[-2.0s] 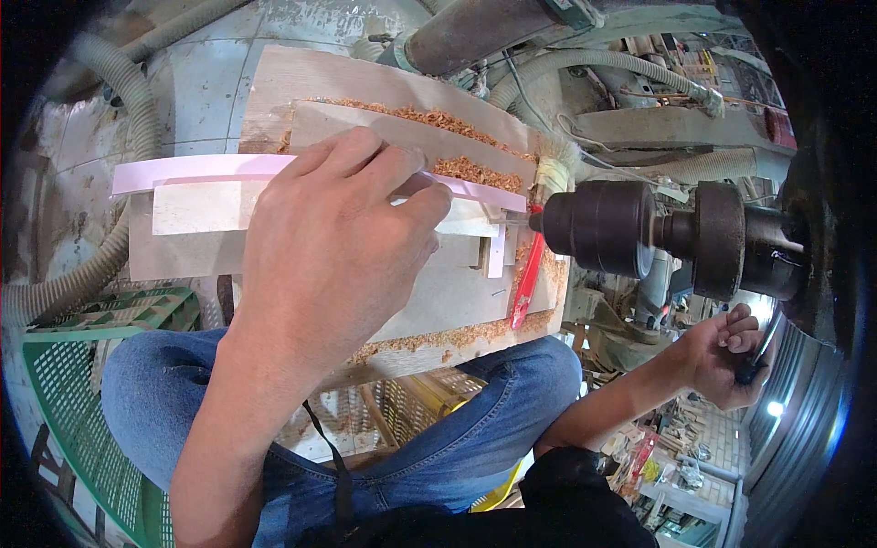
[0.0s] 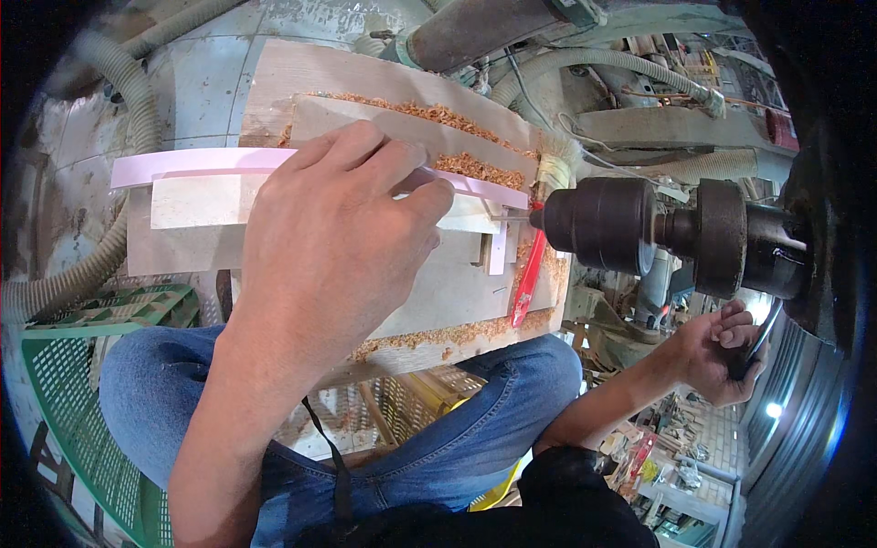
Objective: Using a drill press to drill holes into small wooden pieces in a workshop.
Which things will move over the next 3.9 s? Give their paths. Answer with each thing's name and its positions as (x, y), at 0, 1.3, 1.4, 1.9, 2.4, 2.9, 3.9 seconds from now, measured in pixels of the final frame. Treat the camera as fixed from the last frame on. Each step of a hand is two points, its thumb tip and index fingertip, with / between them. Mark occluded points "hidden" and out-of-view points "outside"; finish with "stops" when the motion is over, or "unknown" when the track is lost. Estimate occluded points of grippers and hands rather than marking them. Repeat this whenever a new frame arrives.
right hand: (751, 373)/(748, 348) (765, 380)/(746, 358) (761, 380)/(741, 352) (757, 384)/(732, 350) (755, 379)/(738, 348) (749, 379)/(738, 345) (745, 372)/(737, 328)

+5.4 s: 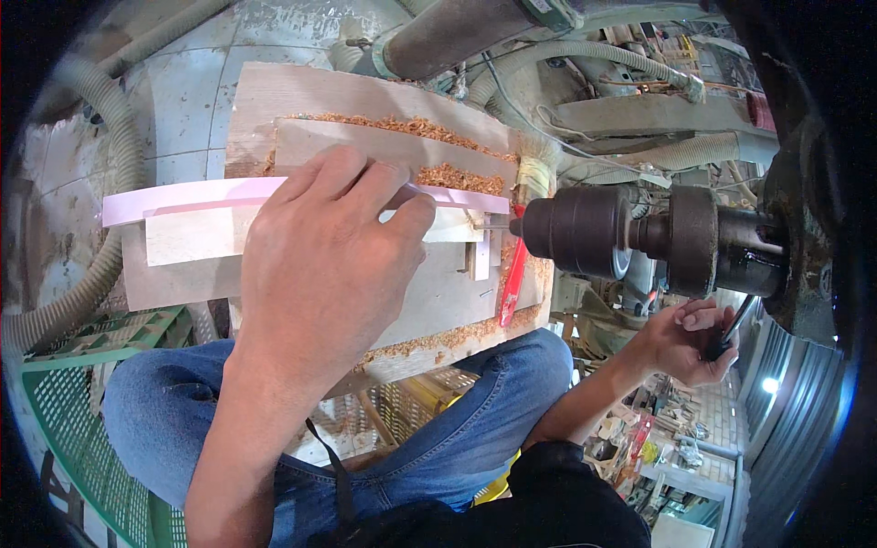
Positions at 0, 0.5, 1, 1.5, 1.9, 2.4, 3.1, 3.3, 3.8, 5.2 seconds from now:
pale tapered wooden piece: (312, 229) (310, 227) (306, 227) (306, 226) (312, 225) (312, 223) (322, 217) (304, 236) (101, 195) (500, 422)
drill press feed lever with black knobs: (726, 333) (713, 322) (697, 312) hidden hidden hidden hidden hidden hidden hidden
left hand: (398, 253)/(412, 208) (399, 252)/(415, 203) (397, 248)/(407, 212) (392, 251)/(410, 205) (399, 248)/(418, 207) (404, 247)/(407, 216) (396, 239)/(405, 204) (365, 267)/(391, 225) (45, 146)/(121, 52) (545, 377)/(516, 382)
right hand: (736, 354)/(714, 322) (720, 340)/(709, 297) (705, 323)/(696, 297) (676, 274)/(658, 242) (615, 230)/(629, 215) (624, 195)/(629, 167) (656, 255)/(643, 215) (642, 243)/(630, 212) (632, 229)/(614, 202) (652, 368)/(655, 329)

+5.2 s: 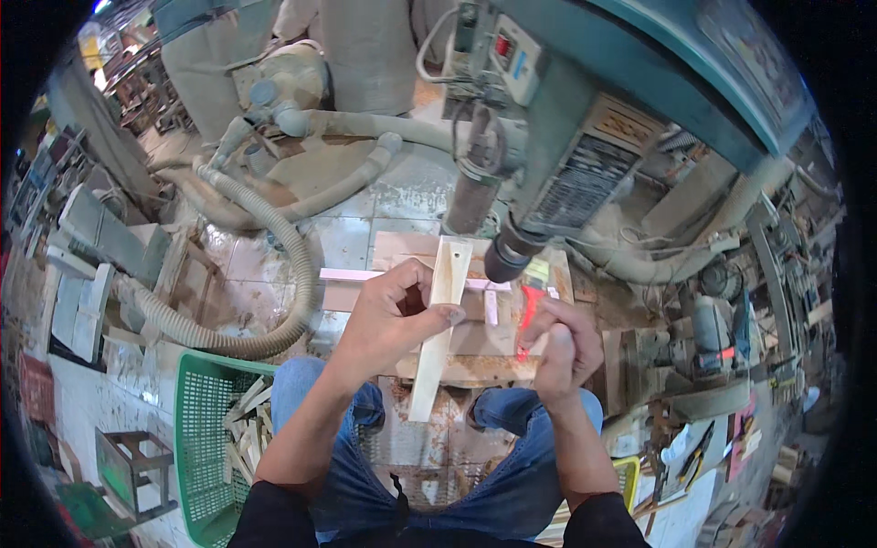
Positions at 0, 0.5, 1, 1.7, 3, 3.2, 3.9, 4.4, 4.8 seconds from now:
pale tapered wooden piece: (438, 329) (491, 383) (486, 371) (326, 274) (338, 287) (353, 294) (368, 303) (337, 293) (258, 218)
left hand: (454, 310)/(437, 305) (508, 356)/(504, 346) (501, 346)/(495, 336) (306, 219)/(316, 218) (300, 217)/(350, 214) (340, 222)/(372, 233) (367, 236)/(390, 239) (311, 213)/(354, 229) (275, 209)/(289, 214)
right hand: (561, 327)/(551, 302) (518, 327)/(509, 298) (517, 329)/(493, 306) (509, 329)/(486, 322) (483, 334)/(476, 326) (484, 335)/(477, 327) (488, 337)/(485, 330) (620, 286)/(593, 288) (614, 275)/(602, 276)

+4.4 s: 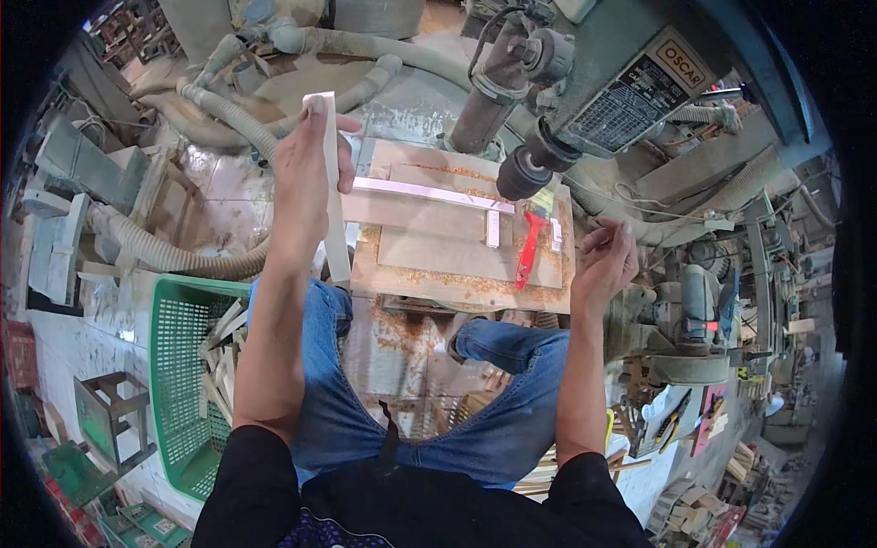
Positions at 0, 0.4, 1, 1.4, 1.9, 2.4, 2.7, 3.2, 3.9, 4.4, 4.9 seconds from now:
pale tapered wooden piece: (332, 192) (248, 112) (235, 392) (248, 394) (263, 388) (266, 382) (267, 388) (269, 386) (267, 396) (270, 395) (255, 376)
drill press feed lever with black knobs: hidden hidden hidden hidden (739, 149) (632, 180) (615, 163) (613, 154) (628, 179) hidden hidden
left hand: (312, 101)/(357, 125) (270, 100)/(283, 108) (234, 376)/(231, 372) (252, 389)/(245, 382) (268, 391)/(261, 382) (273, 387)/(268, 378) (273, 386)/(269, 383) (275, 390)/(271, 382) (275, 398)/(269, 390) (269, 391)/(264, 386) (259, 374)/(253, 372)
right hand: (628, 226)/(600, 223) (620, 215)/(607, 214) (620, 204)/(601, 201) (688, 201)/(670, 177) (809, 206)/(775, 140) (623, 200)/(608, 200) (599, 167)/(593, 170) (594, 154)/(591, 157) (614, 205)/(603, 202) (727, 258)/(716, 231) (619, 327)/(615, 313)

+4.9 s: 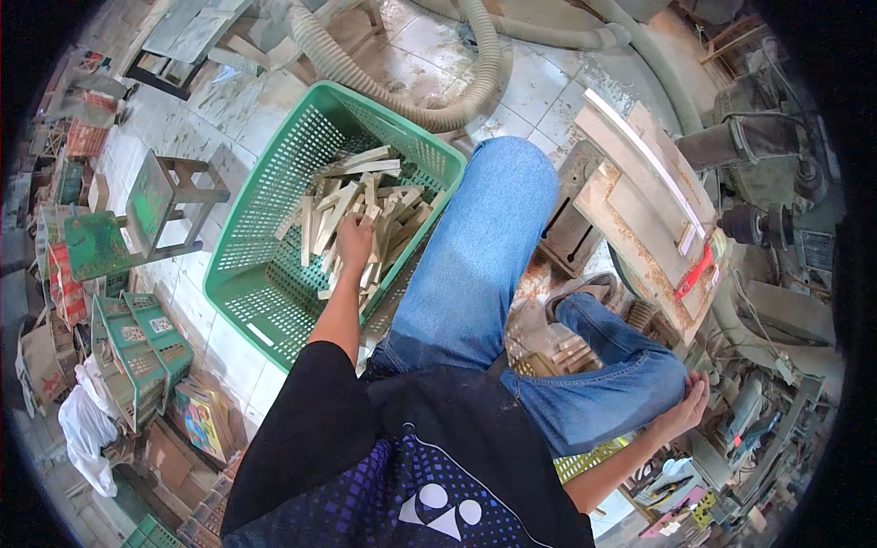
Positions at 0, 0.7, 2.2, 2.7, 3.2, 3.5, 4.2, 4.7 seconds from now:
pale tapered wooden piece: (364, 225) (376, 191) hidden hidden hidden hidden hidden hidden
pale tapered wooden piece: hidden hidden hidden hidden hidden hidden (670, 447) (617, 148)
left hand: (370, 225)/(364, 220) (387, 186)/(381, 189) (378, 108)/(393, 111) (565, 23)/(568, 15) (570, 46)/(571, 44) (539, 25)/(542, 35) (631, 128)/(633, 134) (643, 143)/(628, 117)
right hand: (703, 384)/(705, 372) (702, 379)/(702, 368) (645, 435)/(642, 427) (546, 440)/(545, 434) (534, 409)/(527, 411) (527, 396)/(527, 397) (649, 465)/(646, 448) (607, 248)/(618, 216)

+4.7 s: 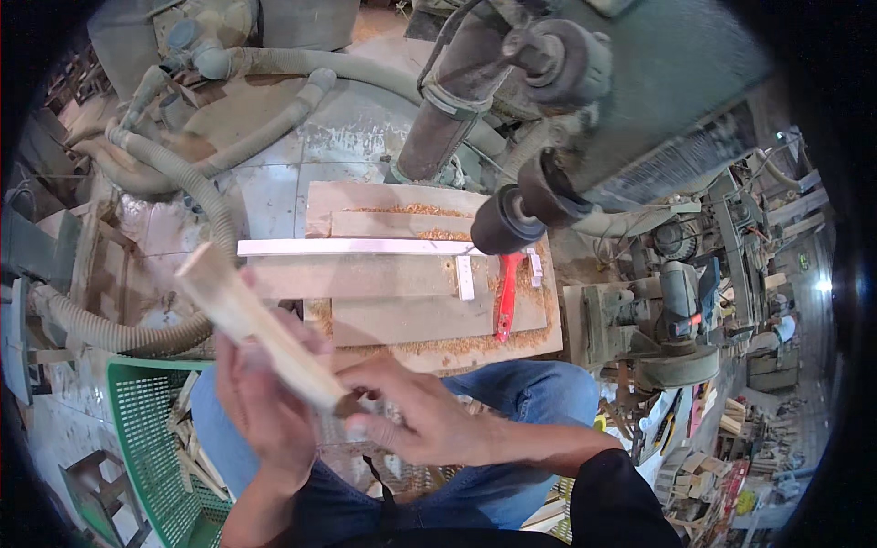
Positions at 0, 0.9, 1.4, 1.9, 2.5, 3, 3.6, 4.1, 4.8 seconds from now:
pale tapered wooden piece: (263, 333) (248, 313) (222, 412) (257, 369) (318, 303) (357, 256) (362, 259) (359, 253) (358, 250)
drill press feed lever with black knobs: hidden hidden (618, 107) (618, 107) hidden hidden hidden hidden (740, 182)
left hand: (246, 349)/(251, 278) (237, 328)/(232, 286) (176, 384)/(176, 342) unknown
right hand: (351, 422)/(345, 368) (423, 398)/(429, 388) (442, 464)/(446, 441) (453, 472)/(436, 444) (474, 376)/(456, 375) (603, 275)/(575, 273) (650, 250)/(628, 233) unknown

